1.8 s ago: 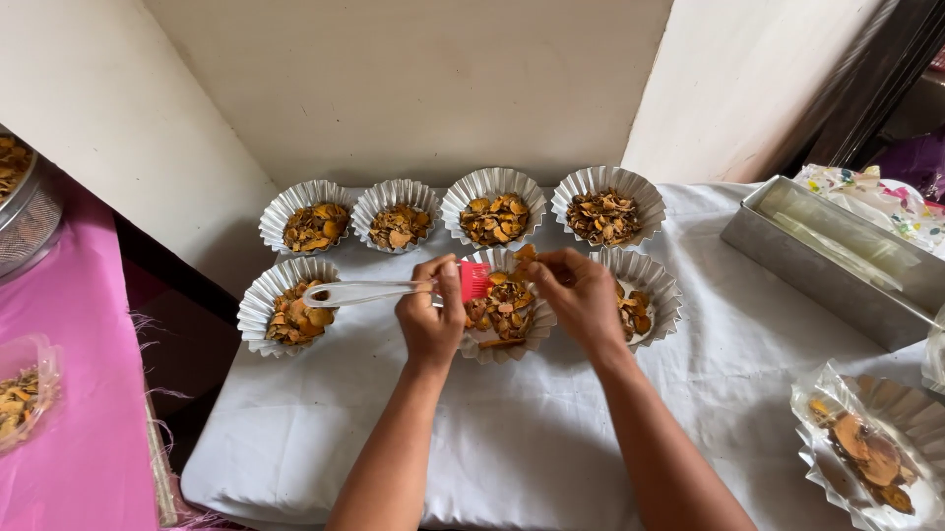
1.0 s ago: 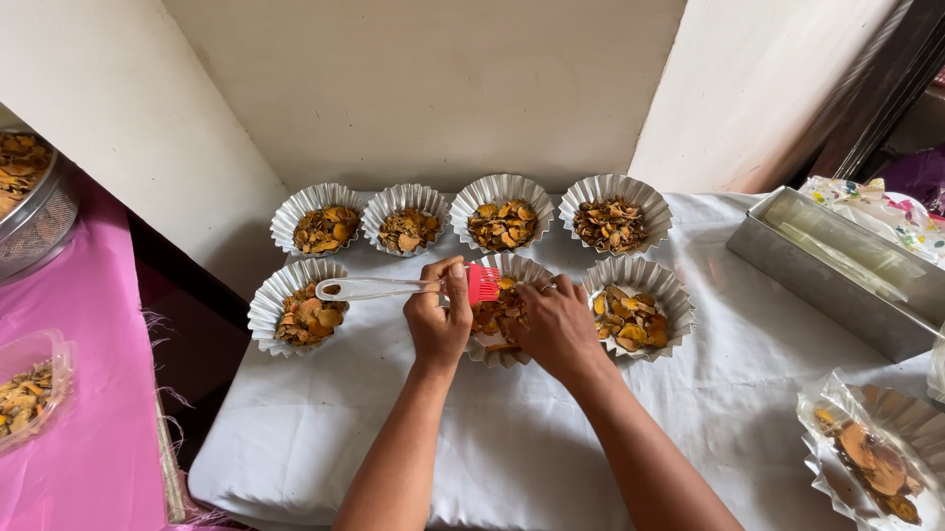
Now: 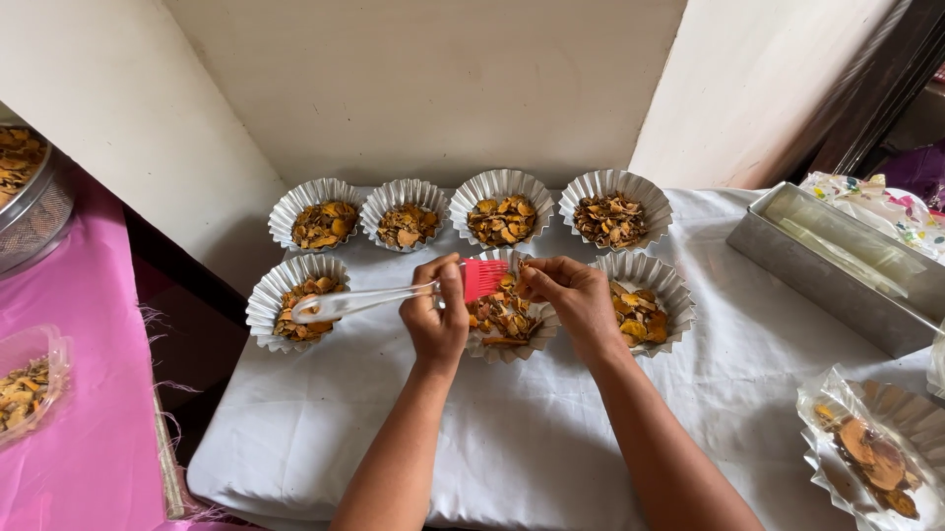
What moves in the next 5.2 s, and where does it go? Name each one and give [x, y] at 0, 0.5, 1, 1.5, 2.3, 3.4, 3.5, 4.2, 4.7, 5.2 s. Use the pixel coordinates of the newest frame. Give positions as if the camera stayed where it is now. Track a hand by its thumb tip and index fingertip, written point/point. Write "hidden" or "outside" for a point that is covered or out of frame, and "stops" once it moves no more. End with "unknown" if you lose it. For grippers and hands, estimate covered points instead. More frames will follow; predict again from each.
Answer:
red silicone brush with clear handle: [402, 292] [407, 289] [405, 287] [405, 288] [420, 281] [409, 277] [417, 278] [404, 285] [405, 288] [412, 273]
dried orange slice: [521, 270] [606, 268] hidden hidden hidden hidden hidden hidden hidden hidden
long dried orange slice: [505, 342] [505, 342] [505, 342] [514, 313] [528, 264] hidden hidden hidden hidden hidden
right hand: [524, 273]/[524, 268] [607, 270]/[607, 264] [513, 329]/[526, 312] [512, 317]/[519, 312] [526, 284]/[518, 286] [512, 329]/[506, 302] [505, 337]/[500, 300] [519, 294]/[519, 291] [534, 271]/[532, 275] [606, 281]/[605, 274]

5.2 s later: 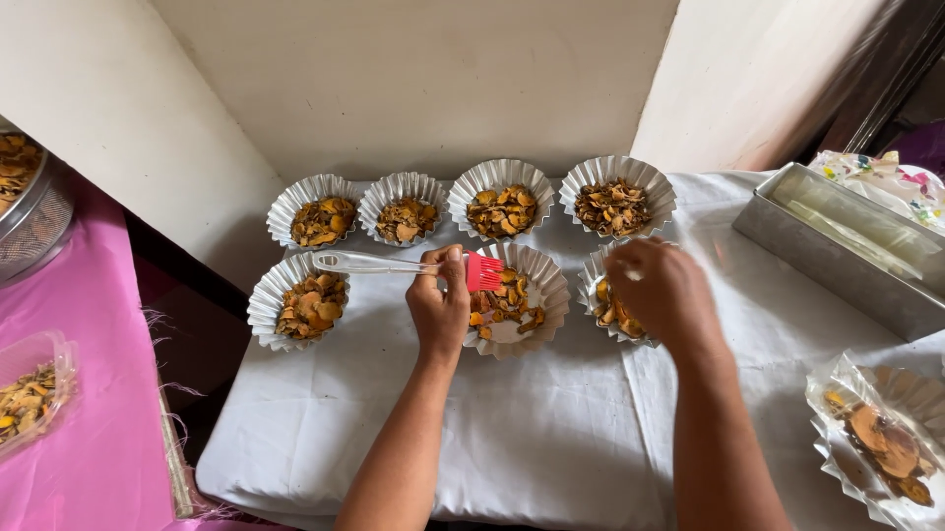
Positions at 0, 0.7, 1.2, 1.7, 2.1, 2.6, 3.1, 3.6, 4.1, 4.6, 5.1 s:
red silicone brush with clear handle: [409, 267] [410, 266] [387, 275] [395, 286] [398, 279] [456, 259] [451, 263] [423, 268] [421, 273] [424, 274] [415, 272]
dried orange slice: hidden hidden [512, 277] [519, 271] [536, 261] hidden hidden hidden hidden hidden hidden
dried orange slice: hidden hidden hidden hidden hidden hidden hidden [512, 296] [530, 272] [531, 271] hidden
left hand: [456, 255]/[460, 254] [447, 253]/[457, 257] [430, 255]/[444, 251] [448, 264]/[459, 255] [446, 258]/[455, 251] [484, 266]/[479, 271] [492, 265]/[494, 272] [470, 258]/[477, 259] [465, 261]/[479, 260] [471, 262]/[479, 261] [465, 259]/[470, 256]
right hand: [608, 270]/[607, 263] [515, 318]/[510, 308] [517, 284]/[516, 270] [526, 274]/[521, 262] [548, 267]/[542, 253] [575, 279]/[575, 271] [522, 323]/[523, 306] [527, 303]/[522, 298] [533, 276]/[532, 267] [533, 272]/[533, 264] [611, 268]/[613, 263]

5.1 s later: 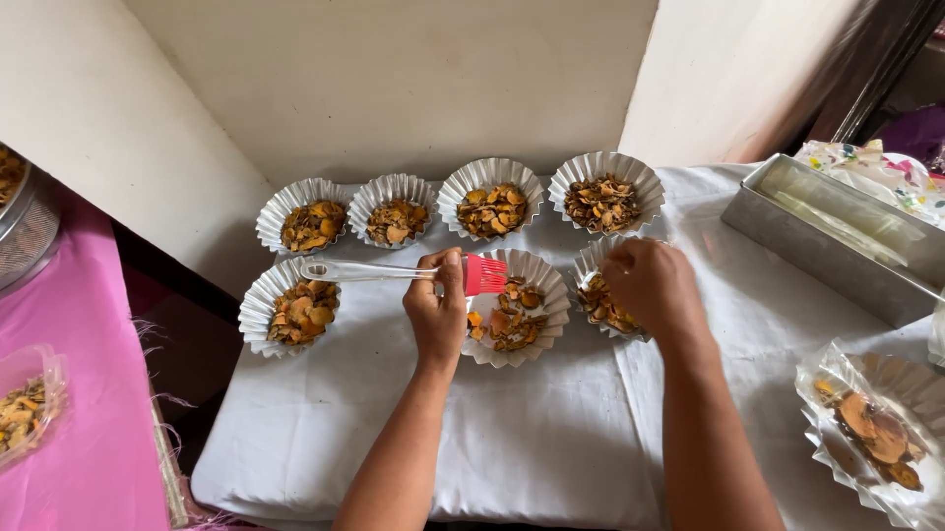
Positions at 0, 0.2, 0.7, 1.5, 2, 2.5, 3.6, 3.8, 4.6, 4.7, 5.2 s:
red silicone brush with clear handle: [406, 273] [408, 272] [415, 270] [403, 270] [396, 273] [408, 282] [410, 269] [412, 273] [412, 270] [412, 272] [438, 308]
fluted metal tin of dried slices: [629, 288] [629, 288] [629, 288] [629, 288] [629, 288] [629, 288] [645, 285] [665, 282] stops
dried orange slice: hidden hidden hidden hidden [506, 293] [508, 258] hidden hidden hidden hidden hidden
left hand: [455, 258]/[461, 256] [456, 257]/[461, 254] [459, 258]/[466, 256] [451, 254]/[457, 253] [442, 255]/[451, 250] [452, 259]/[458, 249] [444, 254]/[450, 253] [441, 257]/[453, 252] [446, 259]/[459, 248] [444, 260]/[458, 248] [486, 282]/[489, 265]
right hand: [601, 263]/[604, 259] [534, 288]/[536, 274] [511, 317]/[511, 309] [516, 330]/[518, 316] [512, 286]/[508, 285] [520, 259]/[514, 255] [607, 333]/[626, 310] [642, 333]/[647, 309] [540, 304]/[537, 296] [543, 287]/[539, 273] [543, 269]/[539, 258]

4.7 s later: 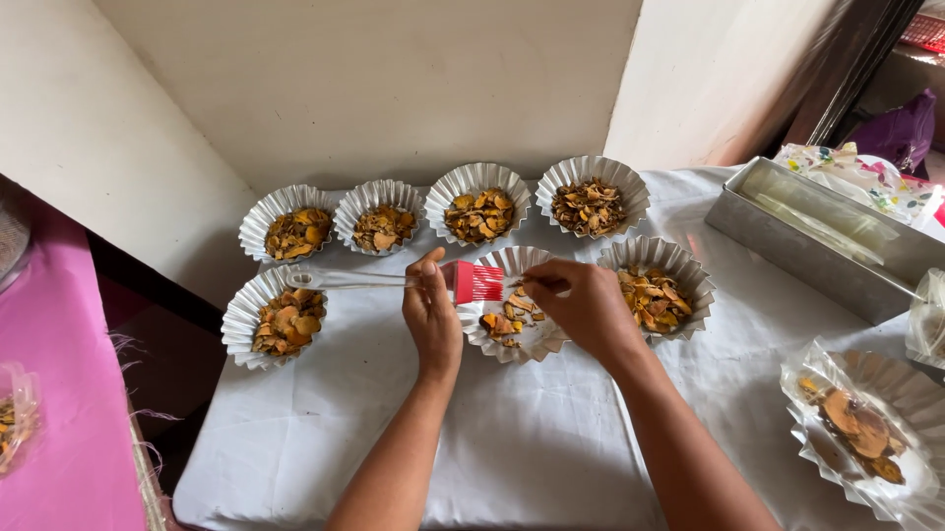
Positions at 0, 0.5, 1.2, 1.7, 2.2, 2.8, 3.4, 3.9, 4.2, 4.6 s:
red silicone brush with clear handle: [399, 280] [426, 316] [406, 295] [407, 291] [404, 290] [427, 314] [409, 291] [406, 290] [408, 290] [406, 329]
left hand: [431, 268]/[445, 256] [474, 289]/[476, 272] [452, 274]/[456, 262] [452, 270]/[455, 260] [451, 270]/[456, 262] [474, 290]/[477, 273] [454, 268]/[454, 257] [451, 268]/[452, 258] [455, 269]/[455, 259] [460, 300]/[464, 283]
right hand: [531, 293]/[526, 279] [530, 275]/[526, 264] [604, 260]/[611, 247] [541, 297]/[541, 277] [517, 324]/[513, 324] [541, 275]/[521, 275] [636, 265]/[638, 260] [517, 334]/[523, 313] [528, 327]/[529, 322] [527, 287]/[520, 286]

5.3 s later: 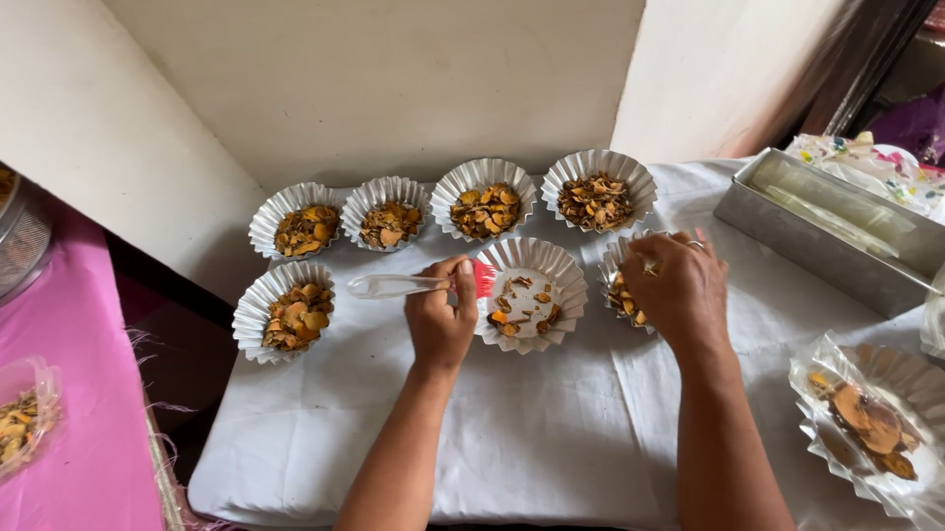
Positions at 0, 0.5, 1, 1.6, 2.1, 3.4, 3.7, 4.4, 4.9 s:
red silicone brush with clear handle: [425, 283] [453, 288] [443, 284] [401, 300] [419, 287] [443, 285] [444, 287] [424, 288] [410, 288]
dried orange slice: hidden hidden hidden [528, 280] [576, 252] hidden hidden hidden hidden
dried orange slice: hidden hidden hidden hidden hidden hidden [527, 303] [532, 269] hidden
left hand: [465, 264]/[468, 263] [498, 277]/[495, 274] [485, 272]/[485, 269] [442, 276]/[455, 267] [467, 267]/[476, 260] [489, 269]/[485, 253] [492, 269]/[487, 252] [465, 268]/[471, 254] [456, 265]/[459, 251]
right hand: [620, 257]/[621, 252] [534, 299]/[539, 287] [529, 329]/[537, 320] [531, 273]/[534, 264] [581, 240]/[583, 239] [528, 320]/[534, 306] [535, 311]/[532, 310] [538, 266]/[533, 259] [566, 261]/[565, 251]

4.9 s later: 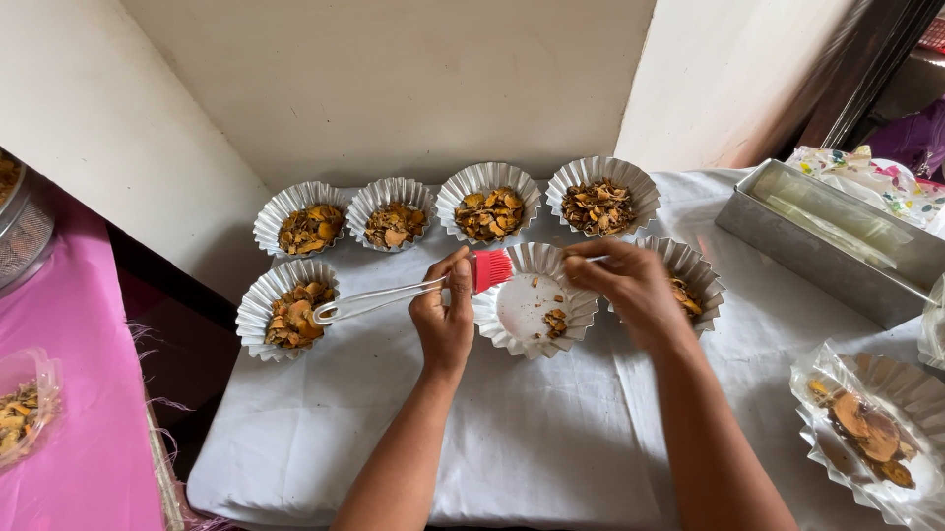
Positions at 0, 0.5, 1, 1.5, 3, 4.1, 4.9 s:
red silicone brush with clear handle: [418, 289] [486, 295] [437, 280] [438, 277] [427, 284] [445, 275] [426, 273]
left hand: [464, 267]/[467, 253] [530, 297]/[527, 286] [482, 268]/[485, 261] [477, 265]/[481, 261] [473, 269]/[487, 264] [490, 270]/[492, 268] [472, 261]/[475, 258]
right hand: [573, 266]/[572, 256] [634, 274]/[642, 266] [538, 318]/[543, 285] [533, 306]/[533, 299] [610, 271]/[608, 262] [547, 318]/[536, 313] [536, 318]/[519, 315]

